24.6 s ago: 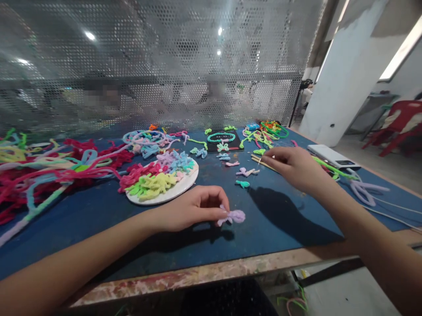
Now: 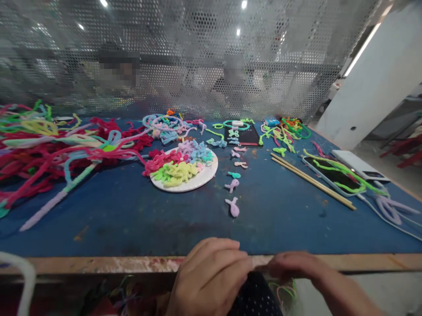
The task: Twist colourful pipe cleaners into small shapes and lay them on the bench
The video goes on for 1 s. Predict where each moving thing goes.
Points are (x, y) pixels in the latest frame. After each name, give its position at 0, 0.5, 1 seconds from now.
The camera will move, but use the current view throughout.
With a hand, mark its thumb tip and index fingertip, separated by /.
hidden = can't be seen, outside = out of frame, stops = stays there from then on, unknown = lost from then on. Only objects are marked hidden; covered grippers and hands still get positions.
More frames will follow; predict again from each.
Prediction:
left hand: (242, 270)/(253, 267) outside outside
right hand: (317, 315)/(287, 263) outside outside

